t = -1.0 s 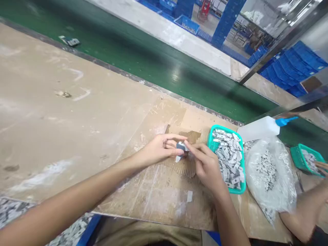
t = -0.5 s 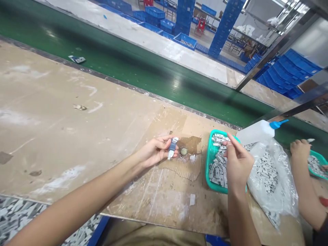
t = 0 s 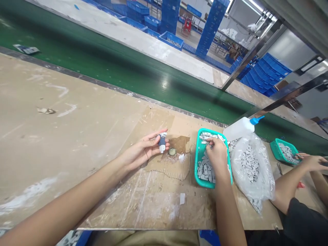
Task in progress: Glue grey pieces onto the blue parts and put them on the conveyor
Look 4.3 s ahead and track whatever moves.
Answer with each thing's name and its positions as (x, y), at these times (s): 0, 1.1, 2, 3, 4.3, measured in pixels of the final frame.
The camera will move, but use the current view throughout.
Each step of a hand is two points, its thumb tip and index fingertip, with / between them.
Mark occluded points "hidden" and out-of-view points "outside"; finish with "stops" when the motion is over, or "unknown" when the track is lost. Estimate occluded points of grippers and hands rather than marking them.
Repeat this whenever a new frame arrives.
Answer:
blue plastic part: (162, 141) (164, 123) (159, 97) (55, 55) (55, 55)
small grey piece: hidden hidden (204, 141) (171, 151) (170, 151)
left hand: (160, 140)/(166, 132) (154, 118)/(159, 114) (153, 97)/(160, 96) stops
right hand: (210, 145)/(206, 139) (213, 137)/(209, 136) (203, 142)/(202, 140) (174, 156)/(172, 153) (175, 156)/(171, 152)

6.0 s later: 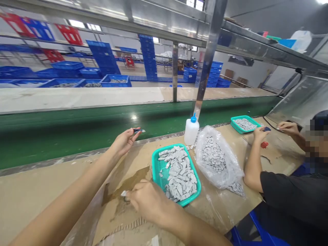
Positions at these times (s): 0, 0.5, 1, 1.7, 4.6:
blue plastic part: (138, 130) (84, 187) (96, 207) (94, 210) (107, 182)
small grey piece: (125, 194) (125, 195) (119, 190) (118, 194) hidden
left hand: (134, 132)/(136, 130) (108, 177)/(106, 177) (123, 202)/(127, 190) (124, 204)/(127, 192) (99, 185)/(98, 178)
right hand: (128, 201)/(130, 201) (130, 197)/(123, 200) (134, 190)/(117, 192) (137, 190)/(113, 196) (173, 172)/(169, 172)

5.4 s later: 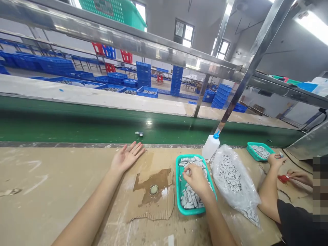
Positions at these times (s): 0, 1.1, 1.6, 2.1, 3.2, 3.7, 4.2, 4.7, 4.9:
blue plastic part: hidden (179, 140) (179, 140) (179, 140) (179, 140) (180, 131) (166, 144) (141, 167) (131, 170)
small grey piece: (184, 171) (155, 184) (154, 188) (152, 189) (153, 186) (154, 183) (155, 182) (154, 182) (157, 176)
left hand: (129, 145)/(136, 141) (135, 146)/(138, 142) (136, 146)/(139, 142) (137, 146)/(140, 141) (171, 144)/(176, 139) (176, 136)/(171, 133) unknown
right hand: (187, 173)/(183, 173) (158, 187)/(154, 182) (157, 190)/(152, 192) (156, 191)/(152, 192) (155, 188)/(151, 191) (153, 190)/(153, 190) (154, 189)/(153, 188) (156, 187)/(153, 182) (161, 180)/(156, 175)

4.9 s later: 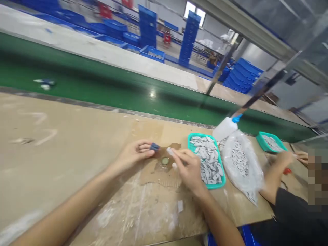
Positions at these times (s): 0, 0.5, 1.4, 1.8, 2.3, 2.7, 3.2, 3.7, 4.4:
blue plastic part: (154, 147) (150, 160) (155, 158) (149, 156) (144, 153) (151, 156) (147, 150) (137, 138) (139, 137)
small grey piece: (170, 150) (165, 156) (159, 156) hidden hidden hidden hidden hidden hidden
small grey piece: hidden hidden hidden hidden hidden hidden (176, 149) (165, 159) (163, 160)
left hand: (160, 152)/(154, 147) (163, 169)/(159, 160) (165, 164)/(159, 159) (156, 153)/(157, 147) (145, 152)/(149, 143) (148, 158)/(154, 147) (146, 150)/(152, 141) (140, 134)/(143, 130) (144, 138)/(144, 128)
right hand: (174, 155)/(169, 149) (174, 161)/(166, 156) (172, 163)/(157, 157) (192, 149)/(186, 143) (207, 142)/(201, 138) (197, 142)/(195, 139) (179, 150)/(176, 148) (169, 163)/(166, 162) (167, 163)/(164, 164)

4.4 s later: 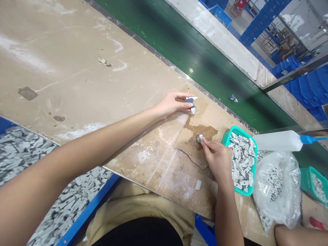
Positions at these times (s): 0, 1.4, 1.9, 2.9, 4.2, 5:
blue plastic part: (191, 103) outside stops
blue plastic part: (234, 98) (216, 85) (189, 110) (200, 137) (193, 125) (179, 110)
small grey piece: (200, 137) (201, 134) (203, 136) (215, 135) hidden hidden
left hand: (193, 107)/(195, 97) (222, 89)/(223, 83) (201, 114)/(200, 109) (205, 139)/(210, 135) (206, 128)/(209, 120) (195, 112)/(199, 106)
right hand: (204, 142)/(199, 141) (204, 139)/(197, 139) (208, 142)/(201, 135) (221, 146)/(222, 138) (233, 143)/(232, 132) (230, 152)/(227, 141)

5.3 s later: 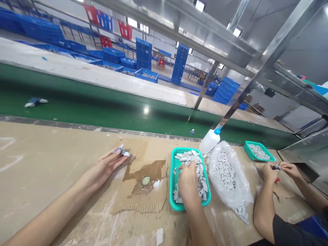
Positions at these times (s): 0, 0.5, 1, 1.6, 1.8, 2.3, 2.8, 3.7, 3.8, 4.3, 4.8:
blue plastic part: (122, 152) (128, 120) (117, 110) (117, 110) (117, 110) (117, 110) (117, 110) (117, 110) (117, 110) hidden hidden
blue plastic part: (192, 132) (192, 132) (192, 132) (173, 132) (160, 145) (88, 169) (53, 181) (63, 189) (66, 189) (97, 183) (118, 188)
small grey piece: hidden hidden hidden (180, 157) (177, 159) (147, 174) (147, 176) (143, 181) (142, 182) (146, 172) (142, 179)
left hand: (117, 153)/(123, 148) (128, 124)/(132, 121) (177, 131)/(180, 128) (171, 132)/(168, 129) (159, 146)/(156, 137) (125, 161)/(126, 148) (121, 158)/(124, 151) (124, 164)/(128, 153) (124, 163)/(129, 153) (137, 172)/(136, 165) (139, 187)/(143, 178)

